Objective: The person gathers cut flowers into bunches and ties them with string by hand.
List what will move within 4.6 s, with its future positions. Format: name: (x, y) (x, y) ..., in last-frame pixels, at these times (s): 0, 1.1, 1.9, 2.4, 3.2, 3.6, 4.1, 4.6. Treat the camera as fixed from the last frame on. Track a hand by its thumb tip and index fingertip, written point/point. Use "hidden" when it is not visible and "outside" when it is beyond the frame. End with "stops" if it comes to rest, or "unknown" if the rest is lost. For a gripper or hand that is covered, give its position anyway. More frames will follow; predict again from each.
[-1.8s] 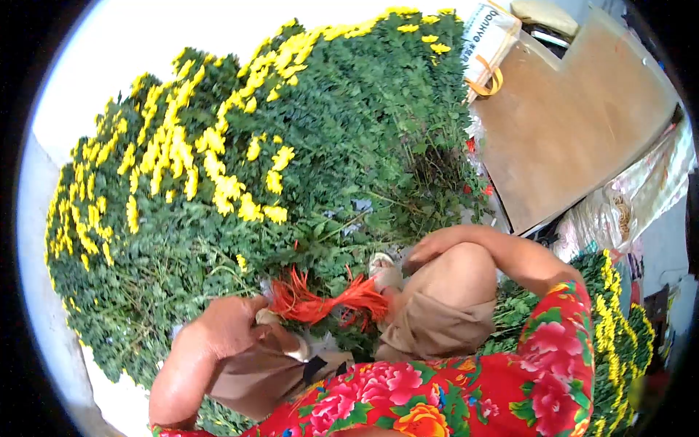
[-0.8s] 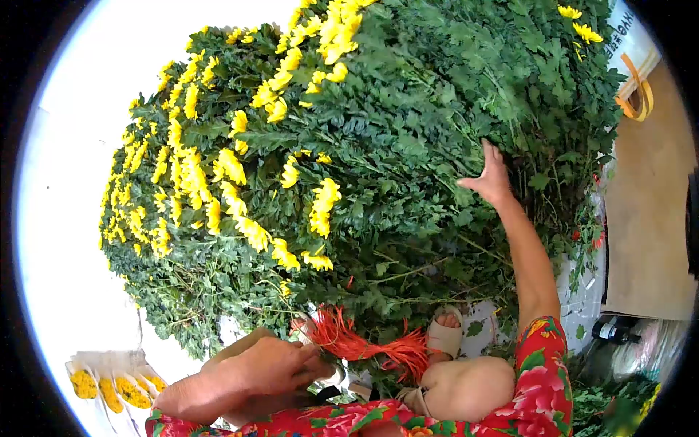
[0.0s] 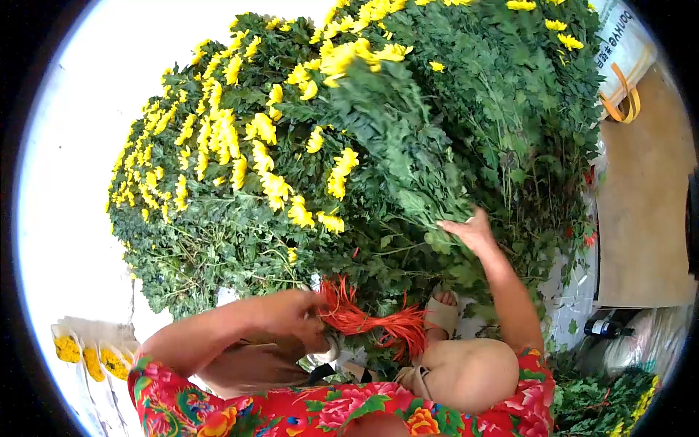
bunch of yellow chrysanthemums: (410, 153) (385, 171) (401, 174) (405, 174) (405, 181) (411, 177) (396, 186) (374, 197)
left hand: (325, 332)/(333, 308) (401, 200)/(398, 181) (406, 198)/(408, 196) (422, 197)/(409, 194) (421, 198)/(408, 192) (424, 209)/(415, 204) (414, 204)/(424, 202) (390, 217)/(398, 215)
right hand: (440, 224)/(460, 203) (442, 209)/(459, 187) (433, 236)/(436, 227) (439, 250)/(445, 226) (449, 251)/(450, 232) (443, 244)/(447, 228) (454, 241)/(454, 227) (424, 265)/(417, 244)

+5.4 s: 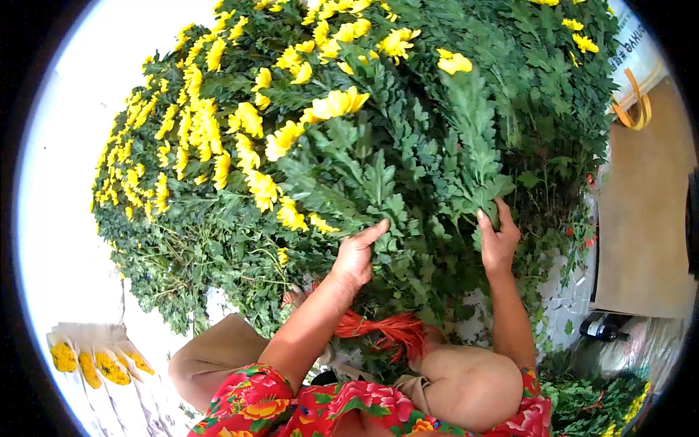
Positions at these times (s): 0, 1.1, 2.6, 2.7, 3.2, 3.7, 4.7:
bunch of yellow chrysanthemums: (360, 202) (336, 208) (339, 208) (329, 212) (206, 329) (165, 343) (141, 314)
left hand: (383, 221)/(390, 217) (354, 223)/(371, 219) (331, 241)/(370, 220) (338, 246)/(367, 226) (131, 289)/(139, 278) (127, 329)/(129, 312) (149, 328)/(162, 310)
right hand: (484, 211)/(492, 196) (421, 209)/(433, 187) (407, 271)/(400, 238) (402, 280)/(388, 249) (420, 289)/(416, 268) (377, 267)/(367, 246) (270, 313)/(242, 274)

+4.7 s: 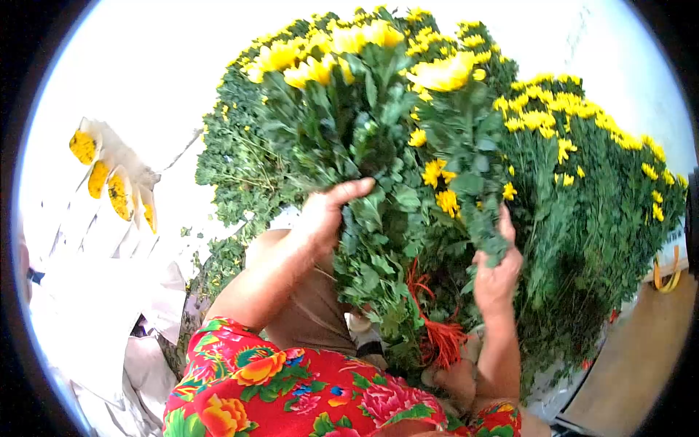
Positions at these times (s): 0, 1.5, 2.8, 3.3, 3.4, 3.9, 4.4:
bunch of yellow chrysanthemums: (355, 164) (328, 186) (335, 207) (307, 224) (329, 216) (349, 195) (377, 174)
leafy stem with small yellow bud: (428, 237) (428, 237) (459, 270) (390, 246) (389, 237) (566, 341) (571, 349)
left hand: (365, 179)/(373, 179) (335, 179)/(337, 172) (309, 173)/(326, 165) (279, 187)/(286, 178) (297, 188)/(316, 177) (338, 190)/(356, 181) (386, 197)/(381, 175)
right hand: (488, 240)/(501, 206) (482, 252)/(495, 232) (471, 271)/(472, 262) (424, 275)/(424, 255) (424, 267)/(425, 252) (590, 345)/(599, 336) (531, 235)/(537, 228)

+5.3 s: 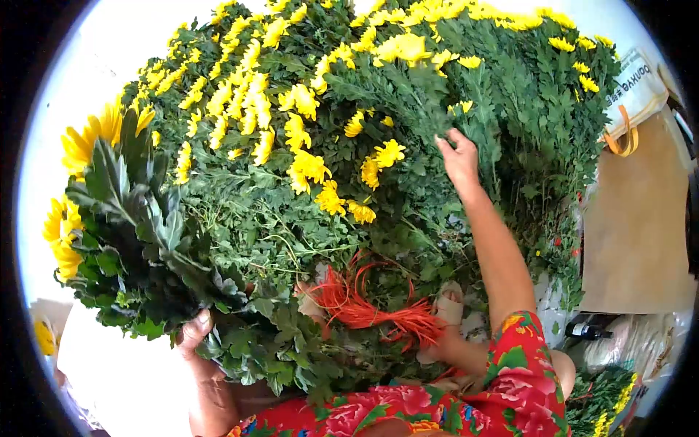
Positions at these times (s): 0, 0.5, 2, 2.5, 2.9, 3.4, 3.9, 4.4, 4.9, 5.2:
bunch of yellow chrysanthemums: (186, 279) (154, 285) (218, 267) (235, 259) (264, 214) (244, 238) (212, 258) (206, 245) (202, 260) (207, 256)
left hand: (203, 320)/(197, 283) (190, 316)/(192, 287) (222, 293)/(236, 272) (252, 291)/(243, 268) (289, 267)/(275, 245) (266, 281)/(260, 260) (235, 306)/(230, 281) (240, 298)/(225, 276) (236, 310)/(226, 284) (234, 300)/(240, 286)
right hand: (435, 138)/(440, 132) (300, 272)/(286, 174) (533, 164)/(534, 163) (485, 204)/(491, 199) (485, 189)/(504, 172) (509, 199)/(523, 177) (493, 167)/(505, 139) (441, 135)/(450, 104) (440, 133)/(457, 98) (444, 135)/(449, 102)

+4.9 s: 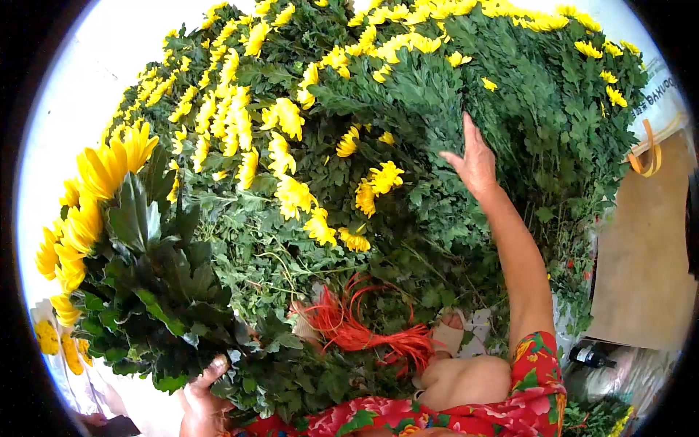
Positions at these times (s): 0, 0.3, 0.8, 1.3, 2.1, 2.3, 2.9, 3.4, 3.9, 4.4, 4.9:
bunch of yellow chrysanthemums: (180, 306) (181, 307) (185, 295) (157, 321) (136, 368) (132, 364) hidden outside outside (358, 398) (364, 396)
left hand: (213, 359)/(206, 327) (208, 356)/(218, 333) (220, 357)/(205, 333) (205, 366)/(207, 344) outside/(202, 409) (232, 422)/(227, 397) unknown
right hand: (449, 151)/(469, 111) (453, 153)/(459, 116) (450, 162)/(463, 117) (472, 240)/(497, 152) (230, 416)/(196, 395) (232, 436)/(163, 409) unknown

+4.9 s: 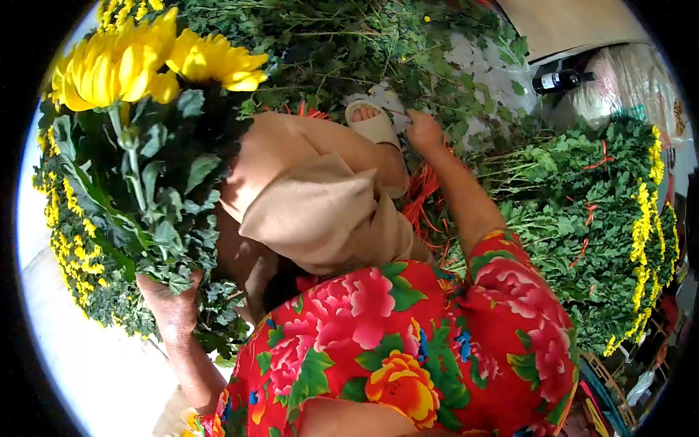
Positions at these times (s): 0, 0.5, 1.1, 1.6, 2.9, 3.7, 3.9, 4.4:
bunch of yellow chrysanthemums: (158, 197) (138, 203) (111, 189) (164, 233) (220, 267) stops
red tying string: hidden (433, 106) (278, 50) (224, 227) (166, 233) (157, 255) (165, 248) (171, 252)
left hand: (193, 265)/(172, 244) (192, 272)/(150, 242) (175, 290)/(152, 256) (181, 289)/(185, 282) (210, 270)/(195, 243) (158, 265)/(158, 257) (188, 255)/(184, 249) (168, 250)/(166, 251)
right hand: (409, 124)/(410, 112) (443, 91)/(447, 86) (232, 162)/(227, 148) (261, 198)/(250, 188) (156, 238)/(155, 240) (155, 246)/(145, 242) (151, 243)/(144, 240) (175, 243)/(169, 239)

